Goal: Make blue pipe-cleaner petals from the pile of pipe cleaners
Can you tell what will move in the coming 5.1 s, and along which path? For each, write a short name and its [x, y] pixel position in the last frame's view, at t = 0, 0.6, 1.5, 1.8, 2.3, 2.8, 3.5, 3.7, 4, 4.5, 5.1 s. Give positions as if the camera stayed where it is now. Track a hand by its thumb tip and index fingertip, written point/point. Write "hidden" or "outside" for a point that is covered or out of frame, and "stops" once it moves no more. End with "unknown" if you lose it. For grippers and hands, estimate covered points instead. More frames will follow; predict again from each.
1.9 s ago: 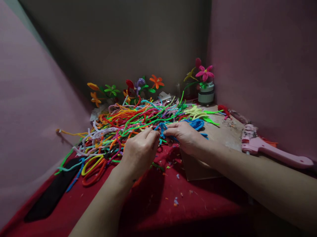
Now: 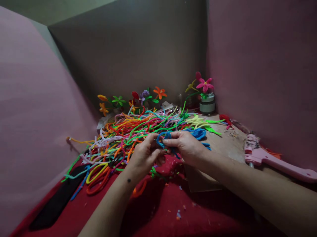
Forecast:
blue pipe-cleaner petal: [164, 139] [166, 143] [164, 139] [164, 141] [163, 146] [162, 149] stops
scissors with yellow and red handles: [105, 172] [105, 172] [105, 172] [105, 172] [105, 172] [105, 172] [105, 172] [105, 172] [104, 169] [106, 174] [148, 160]
left hand: [167, 151]/[164, 141] [166, 156]/[168, 148] [164, 146]/[161, 143] [160, 143]/[162, 140] [157, 142]/[159, 144] [147, 135]/[149, 140] [143, 139]/[144, 143] [114, 155]/[115, 158] [102, 176]/[105, 177] [106, 179]/[106, 184] [138, 169]/[142, 169]
right hand: [162, 143]/[163, 144] [164, 148]/[164, 147] [162, 140]/[164, 145] [160, 144]/[162, 149] [160, 148]/[160, 151] [158, 151]/[160, 154] [159, 151]/[161, 157] [160, 150]/[163, 156] [158, 152]/[161, 156] [160, 147]/[161, 150] [159, 149]/[156, 149]

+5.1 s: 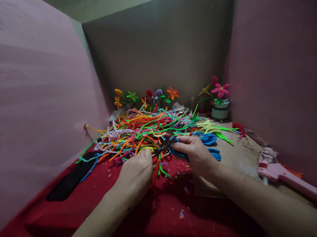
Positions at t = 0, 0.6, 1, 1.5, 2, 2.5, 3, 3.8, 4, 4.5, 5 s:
blue pipe-cleaner petal: [174, 147] [175, 148] [174, 146] [174, 144] [177, 140] [175, 142] [173, 146] [167, 137] [169, 136] [170, 139] [170, 140]
scissors with yellow and red handles: [157, 155] [157, 155] [118, 156] [118, 157] stops
left hand: [146, 162]/[149, 163] [147, 163]/[150, 164] [124, 159]/[117, 166] unknown
right hand: [170, 145]/[167, 146] [170, 145]/[168, 147] [170, 145]/[170, 146] [170, 144]/[170, 144] [173, 142]/[174, 143] [172, 142]/[172, 144] [173, 139]/[173, 144] [170, 145]/[175, 150] [173, 139]/[174, 139] [173, 143]/[176, 148] [173, 146]/[176, 151]

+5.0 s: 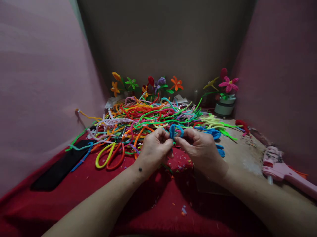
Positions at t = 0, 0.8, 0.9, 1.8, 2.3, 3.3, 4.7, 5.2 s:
blue pipe-cleaner petal: [175, 132] [179, 133] [179, 133] [183, 140] [180, 141] [180, 139] [158, 125] [162, 131]
left hand: [175, 140]/[171, 142] [176, 137]/[176, 138] [176, 138]/[175, 140] [180, 147]/[177, 150] [177, 155]/[172, 156] [181, 144]/[179, 148] [160, 128]/[156, 134] [164, 135]/[160, 140]
right hand: [178, 138]/[180, 144] [176, 138]/[178, 136] [176, 138]/[179, 135] [181, 129]/[184, 137] [181, 128]/[185, 138] [180, 138]/[181, 139] [160, 118]/[162, 124] [163, 130]/[163, 128]

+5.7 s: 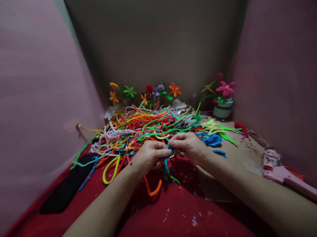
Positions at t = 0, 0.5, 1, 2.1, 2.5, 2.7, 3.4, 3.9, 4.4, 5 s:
blue pipe-cleaner petal: [169, 149] [171, 142] [171, 140] [169, 145] [167, 148] [166, 147] [168, 149] [171, 141] [172, 143] [169, 150]
left hand: [173, 151]/[166, 157] [172, 150]/[172, 150] [171, 149]/[169, 150] [169, 148]/[167, 148] [170, 149]/[169, 148] [171, 146]/[168, 147] [168, 144]/[165, 148] [171, 145]/[169, 145] [171, 149]/[171, 152] [170, 147]/[170, 146]
right hand: [169, 142]/[171, 145] [169, 142]/[171, 147] [169, 144]/[172, 147] [167, 153]/[174, 159] [167, 156]/[170, 160] [166, 154]/[173, 159] [167, 154]/[174, 159] [170, 143]/[173, 148] [170, 146]/[176, 151] [169, 157]/[173, 160]

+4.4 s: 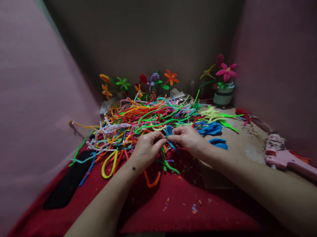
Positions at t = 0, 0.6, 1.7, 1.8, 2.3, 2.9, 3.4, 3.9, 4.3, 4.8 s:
blue pipe-cleaner petal: [169, 134] [166, 141] [165, 140] [165, 139] [165, 141] [170, 131] [173, 130] [175, 128] [173, 129] [173, 130]
left hand: [167, 140]/[168, 144] [166, 138]/[166, 137] [165, 136]/[162, 144] [165, 136]/[161, 143] [167, 136]/[164, 142] [169, 138]/[168, 139] [175, 141]/[172, 144] [175, 141]/[176, 144] [169, 134]/[165, 134] [167, 138]/[165, 141]
right hand: [166, 138]/[173, 142] [166, 148]/[170, 151] [164, 144]/[170, 149] [164, 144]/[171, 149] [162, 147]/[168, 151] [166, 133]/[169, 136] [170, 132]/[170, 135] [171, 127]/[175, 133] [170, 129]/[173, 133] [169, 129]/[172, 134]

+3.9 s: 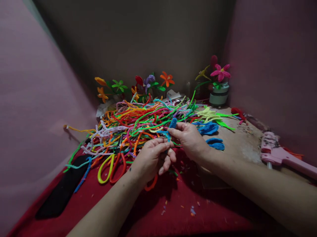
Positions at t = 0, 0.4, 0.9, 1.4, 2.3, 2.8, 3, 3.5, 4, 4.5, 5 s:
blue pipe-cleaner petal: [171, 129] [170, 130] [169, 131] [167, 132] [166, 134] [166, 134] [165, 134] [165, 137] [164, 138] [165, 134] [167, 136]
left hand: [172, 142]/[173, 146] [165, 136]/[162, 136] [164, 140]/[162, 143] [166, 138]/[163, 138] [168, 141]/[167, 143] [165, 139]/[164, 142] [165, 140]/[163, 142] [169, 139]/[165, 141] [167, 140]/[163, 145] [168, 139]/[164, 140] [163, 137]/[162, 141]
right hand: [168, 129]/[172, 134] [166, 130]/[169, 134] [165, 131]/[169, 135] [165, 132]/[170, 138] [167, 136]/[171, 139] [165, 135]/[169, 140] [165, 135]/[170, 140] [167, 128]/[166, 132] [166, 130]/[164, 133] [162, 134]/[165, 139] [165, 140]/[169, 146]

